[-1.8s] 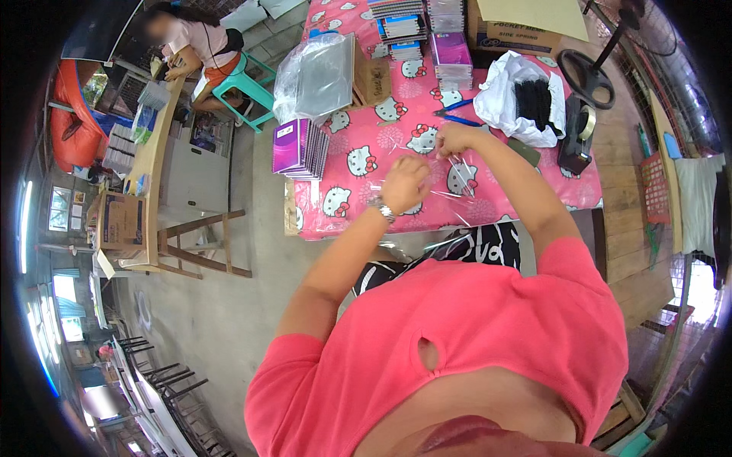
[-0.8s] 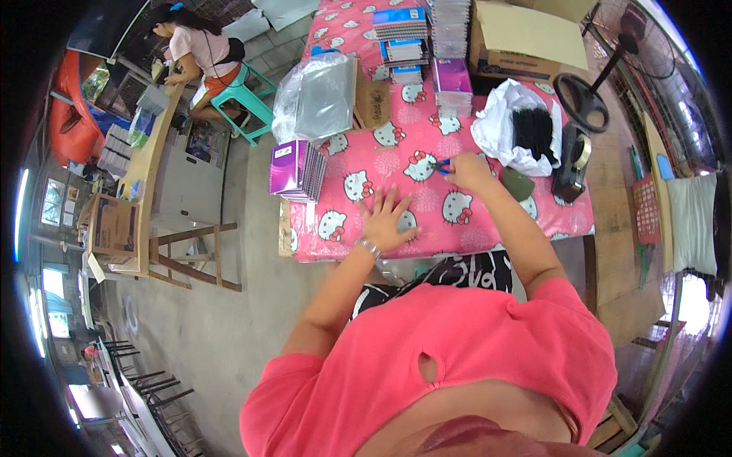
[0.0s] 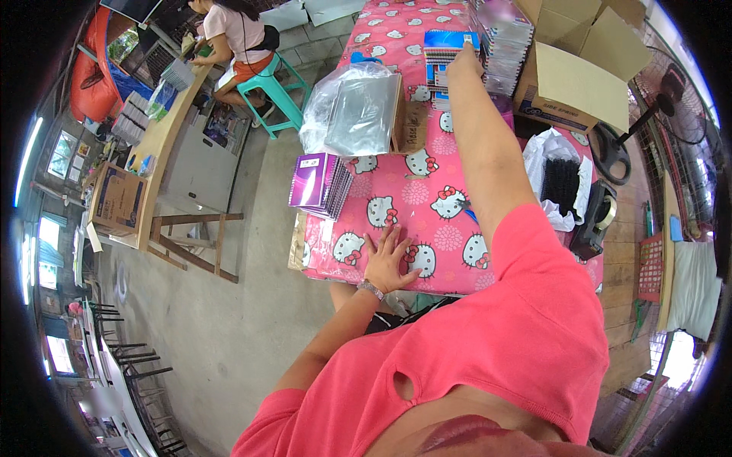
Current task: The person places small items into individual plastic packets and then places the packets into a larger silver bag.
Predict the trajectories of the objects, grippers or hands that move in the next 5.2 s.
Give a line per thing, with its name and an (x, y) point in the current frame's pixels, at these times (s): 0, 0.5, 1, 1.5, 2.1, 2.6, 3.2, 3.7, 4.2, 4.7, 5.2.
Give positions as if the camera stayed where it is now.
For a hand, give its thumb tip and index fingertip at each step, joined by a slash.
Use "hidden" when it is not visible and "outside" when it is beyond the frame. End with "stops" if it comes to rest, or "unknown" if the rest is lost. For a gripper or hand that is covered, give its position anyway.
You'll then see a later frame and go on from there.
stack of blue spiral notebooks: (450, 43) (407, 169) (423, 257) (419, 257) (435, 256) (431, 266) stops
clear plastic wrapping sheet: (406, 278) (412, 332) (412, 332) (412, 332) (412, 332) (423, 308) (424, 293) (427, 293) (428, 307) stops
left hand: (417, 272)/(409, 239) (395, 247)/(365, 218) (418, 274)/(409, 237) (417, 277)/(412, 244) (425, 245)/(417, 234) (392, 274)/(390, 271) (396, 251)/(406, 254) (388, 290)/(374, 279) (389, 309)/(388, 309) (379, 294)/(378, 304) (381, 300)/(384, 288)
right hand: (470, 39)/(460, 44) (418, 160)/(427, 149) (426, 277)/(434, 239) (431, 275)/(430, 234) (458, 259)/(454, 262) (452, 266)/(451, 269) (468, 253)/(454, 264) (478, 295)/(483, 290) (477, 305)/(478, 293) (478, 292)/(473, 293) (481, 297)/(484, 289)

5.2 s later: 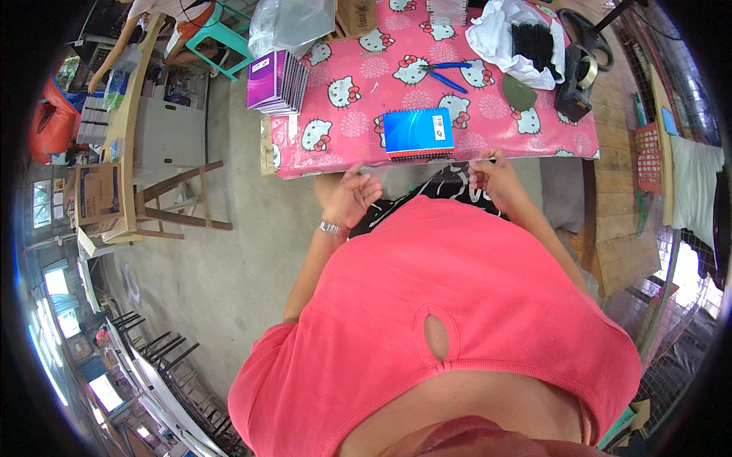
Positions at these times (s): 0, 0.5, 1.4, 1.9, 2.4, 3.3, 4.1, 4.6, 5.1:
stack of blue spiral notebooks: (417, 134) (417, 134) (419, 133) (419, 130) (420, 127) (423, 128) (413, 129) (404, 124) (403, 122)
clear plastic wrapping sheet: (419, 174) (431, 157) (419, 126) (417, 120) (423, 125) (422, 128) (411, 130) (399, 123) (396, 121)
left hand: (365, 178)/(367, 167) (406, 172)/(399, 147) (430, 185)/(433, 146) (410, 147)/(423, 142) (400, 128)/(402, 113) (415, 132)/(416, 131) (423, 151)/(419, 136) (400, 148)/(408, 128) (401, 148)/(407, 133)
right hand: (473, 162)/(475, 154) (489, 134)/(474, 135) (420, 105)/(423, 108) (420, 84)/(413, 77) (427, 141)/(424, 135) (415, 182)/(421, 146) (589, 102)/(591, 104) (570, 118)/(569, 116) (407, 130)/(417, 134)

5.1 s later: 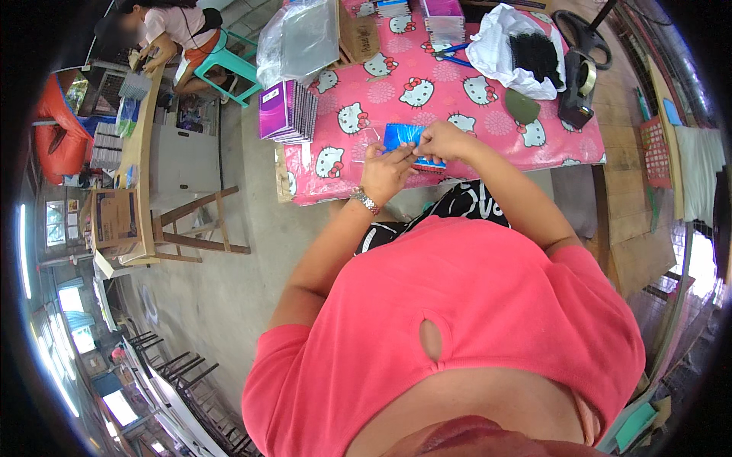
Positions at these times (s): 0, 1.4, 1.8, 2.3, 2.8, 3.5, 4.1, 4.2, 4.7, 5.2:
stack of blue spiral notebooks: (412, 144) (409, 132) (411, 134) (411, 135) (418, 130) (409, 131) (421, 134) (422, 134) (414, 135) (415, 129)
clear plastic wrapping sheet: (405, 144) (408, 128) (410, 128) (411, 131) (418, 125) stops
left hand: (412, 170)/(416, 155) (412, 158)/(385, 123) (412, 157)/(378, 125) (408, 161)/(400, 129) (417, 158)/(421, 129) (419, 166)/(435, 131) (411, 153)/(421, 134) (411, 149)/(419, 136) (404, 150)/(405, 124) (401, 127)/(396, 121)
right hand: (416, 152)/(426, 155) (444, 140)/(434, 116) (441, 161)/(448, 122) (432, 165)/(422, 139) (588, 92)/(595, 94) (529, 101)/(528, 102) (422, 113)/(428, 98) (421, 112)/(424, 97) (418, 149)/(412, 121) (458, 91)/(455, 68)

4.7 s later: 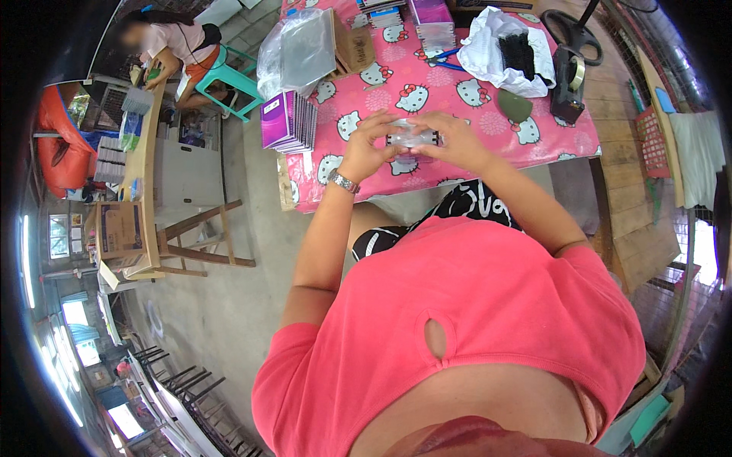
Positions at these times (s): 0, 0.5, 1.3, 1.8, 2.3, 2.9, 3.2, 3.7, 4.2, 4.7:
stack of blue spiral notebooks: (413, 138) (414, 133) (416, 131) (416, 132) (413, 133) (388, 134) (402, 139) stops
clear plastic wrapping sheet: (413, 135) (414, 131) (416, 129) (415, 129) (413, 131) (388, 131) (401, 135) (398, 132) (397, 133) (402, 127)
left hand: (404, 154)/(404, 129) (400, 132)/(395, 127) (406, 132)/(412, 112) (403, 133)/(409, 115) (390, 136)/(389, 129) (391, 157)/(378, 137) (381, 126)/(374, 118) (374, 155)/(378, 144) (414, 154)/(400, 142) (442, 163)/(422, 134)
right hand: (417, 151)/(410, 124) (453, 95)/(450, 73) (560, 119)/(559, 117) (412, 116)/(429, 103) (414, 113)/(418, 104) (411, 159)/(405, 118) (408, 119)/(406, 95) (430, 151)/(414, 141) (423, 154)/(403, 145) (578, 98)/(583, 103)

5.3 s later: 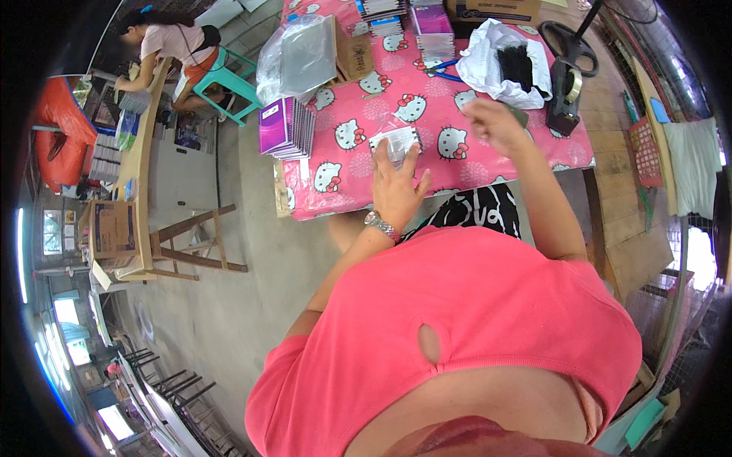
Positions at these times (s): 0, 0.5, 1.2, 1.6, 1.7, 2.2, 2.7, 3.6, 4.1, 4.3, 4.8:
left hand: (425, 172)/(416, 145) (417, 175)/(412, 144) (380, 130)/(374, 133) (390, 122)/(384, 115) (388, 115)/(389, 107) (379, 142)/(385, 131) (378, 109)/(382, 100) (388, 157)/(386, 144) (387, 139)/(380, 134) (387, 144)/(380, 137) (395, 140)/(404, 131)
right hand: (471, 112)/(469, 116) (420, 143)/(435, 125) (399, 128)/(400, 113) (407, 133)/(403, 115) (405, 137)/(402, 120) (390, 119)/(391, 113) (400, 125)/(397, 117) (405, 157)/(395, 115) (408, 126)/(404, 90) (541, 92)/(548, 85) (574, 111)/(574, 111)

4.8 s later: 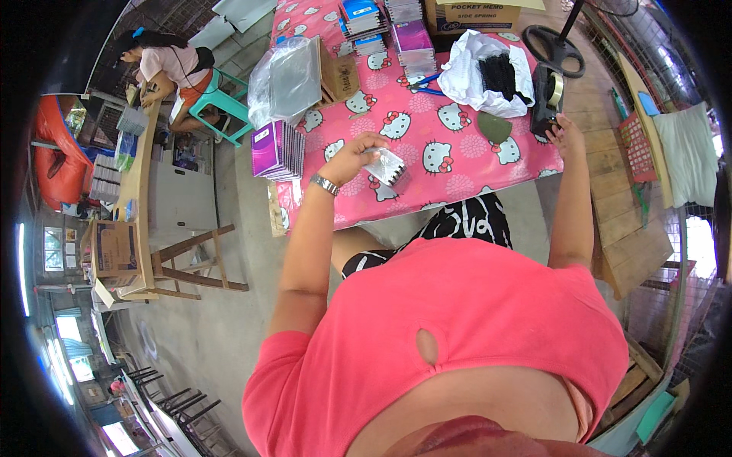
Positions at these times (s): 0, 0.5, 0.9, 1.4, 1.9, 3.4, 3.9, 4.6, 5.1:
left hand: (379, 159)/(387, 149) (386, 152)/(392, 146) (386, 148)/(389, 143) (386, 148)/(388, 142) (386, 149)/(388, 143) (390, 151)/(389, 147) (383, 146)/(383, 134) (377, 148)/(367, 113) (382, 152)/(375, 118)
right hand: (557, 113)/(557, 113) (539, 134)/(538, 137) (393, 129)/(401, 134) (397, 138)/(402, 141) (390, 145)/(397, 142) (396, 135)/(401, 138) (393, 144)/(396, 132) (389, 150)/(397, 138) (394, 144)/(403, 130)

